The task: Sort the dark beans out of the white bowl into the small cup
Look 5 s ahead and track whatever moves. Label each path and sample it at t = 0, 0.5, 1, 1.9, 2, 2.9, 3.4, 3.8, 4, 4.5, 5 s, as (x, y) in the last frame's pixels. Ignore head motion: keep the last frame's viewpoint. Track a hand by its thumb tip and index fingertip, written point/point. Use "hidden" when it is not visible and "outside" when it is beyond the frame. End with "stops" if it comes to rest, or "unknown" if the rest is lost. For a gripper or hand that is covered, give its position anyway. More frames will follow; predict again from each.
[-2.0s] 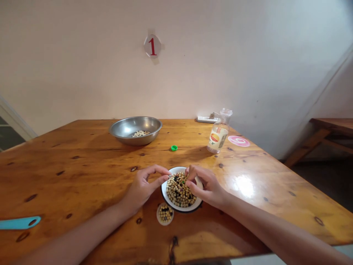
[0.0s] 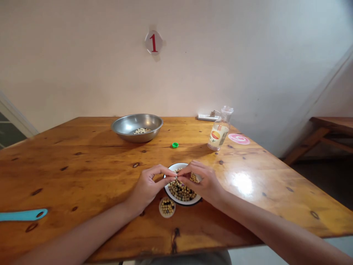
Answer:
left hand: (175, 178)/(175, 177) (173, 174)/(173, 174) (173, 176)/(174, 175) (173, 174)/(174, 173) (173, 175)/(174, 173) (176, 176)/(174, 179) (174, 175)/(170, 181) (167, 168)/(165, 172) (168, 171)/(166, 175) (176, 180)/(172, 185) (174, 182)/(170, 182)
right hand: (178, 177)/(179, 178) (182, 174)/(183, 178) (182, 174)/(182, 178) (183, 174)/(183, 178) (183, 174)/(183, 179) (177, 177)/(179, 178) (179, 177)/(179, 177) (188, 166)/(188, 169) (184, 170)/(182, 171) (177, 181)/(178, 182) (176, 181)/(177, 183)

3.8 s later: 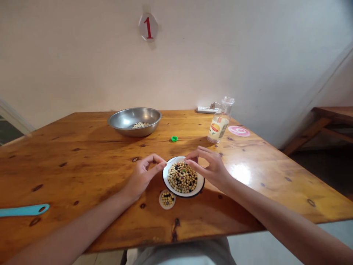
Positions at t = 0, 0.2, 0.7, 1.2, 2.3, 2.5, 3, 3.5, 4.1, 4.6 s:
left hand: (165, 163)/(164, 166) (167, 165)/(165, 169) (175, 174)/(171, 178) (173, 176)/(169, 176) (166, 206)/(163, 206) (164, 205)/(166, 207) (161, 200)/(164, 206) (164, 202)/(164, 206) (165, 200)/(163, 205) (168, 202)/(165, 206)
right hand: (187, 159)/(186, 162) (183, 164)/(180, 164) (176, 175)/(177, 176) (175, 175)/(176, 177) (179, 170)/(181, 174) (181, 168)/(182, 172) (184, 163)/(185, 166) (184, 162)/(185, 166) (184, 160)/(185, 165) (185, 158)/(186, 162)

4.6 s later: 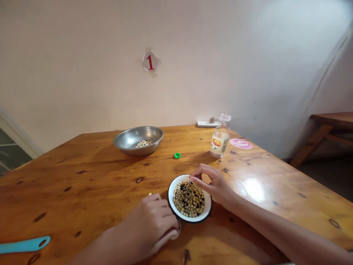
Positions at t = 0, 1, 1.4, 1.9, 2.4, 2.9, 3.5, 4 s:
left hand: (176, 228)/(174, 233) (182, 234)/(180, 239) (175, 228)/(176, 231) (176, 230)/(176, 226) (200, 233)/(207, 227) (201, 230)/(202, 230) (189, 191)/(185, 189) (189, 193)/(185, 189)
right hand: (191, 177)/(192, 181) (187, 182)/(188, 187) (189, 181)/(191, 185) (211, 160)/(211, 162) (209, 169)/(209, 172) (208, 170)/(208, 173) (200, 184)/(202, 187) (194, 190)/(196, 193)

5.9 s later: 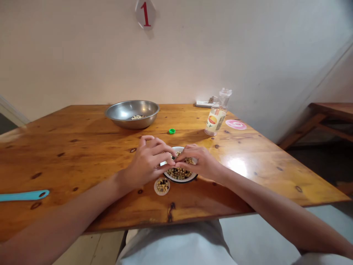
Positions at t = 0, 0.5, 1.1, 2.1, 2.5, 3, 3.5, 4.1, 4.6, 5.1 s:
left hand: (175, 162)/(172, 165) (163, 159)/(159, 157) (163, 176)/(164, 176) (163, 182)/(160, 190) (161, 183)/(160, 191) (167, 168)/(166, 168) (171, 154)/(170, 154) (170, 155)/(166, 155) (173, 159)/(167, 157) (175, 163)/(168, 162)
right hand: (175, 165)/(175, 165) (181, 156)/(180, 157) (184, 152)/(185, 156) (183, 152)/(184, 156) (182, 152)/(184, 157) (183, 149)/(185, 156) (186, 152)/(190, 161) (185, 154)/(190, 162) (184, 155)/(189, 162) (178, 162)/(177, 162)

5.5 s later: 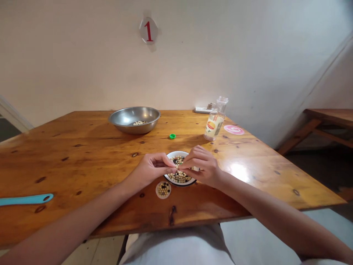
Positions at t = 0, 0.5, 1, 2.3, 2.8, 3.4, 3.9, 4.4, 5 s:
left hand: (178, 172)/(172, 169) (179, 172)/(174, 170) (170, 165)/(163, 164) (170, 163)/(164, 158) (170, 161)/(158, 153) (171, 162)/(159, 151) (171, 163)/(160, 152) stops
right hand: (180, 169)/(180, 169) (181, 170)/(177, 170) (188, 156)/(187, 158) (179, 164)/(184, 168) (179, 161)/(185, 166) (178, 163)/(184, 168) stops

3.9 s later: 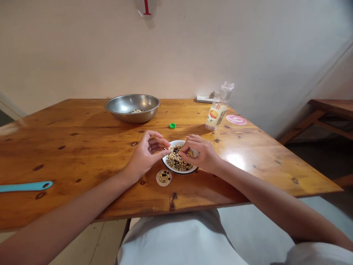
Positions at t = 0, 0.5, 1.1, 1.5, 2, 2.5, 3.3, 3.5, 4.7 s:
left hand: (172, 152)/(160, 140) (172, 151)/(162, 138) (172, 152)/(163, 140) (172, 152)/(162, 141) (175, 158)/(170, 148) (173, 158)/(170, 156) (172, 156)/(168, 150) (170, 152)/(163, 145) (165, 156)/(157, 165)
right hand: (180, 151)/(185, 157) (179, 152)/(185, 157) (180, 153)/(186, 158) (180, 153)/(186, 157) (176, 157)/(180, 160) (176, 156)/(178, 157) (174, 156)/(176, 158) (179, 152)/(179, 152) (188, 137)/(191, 141)

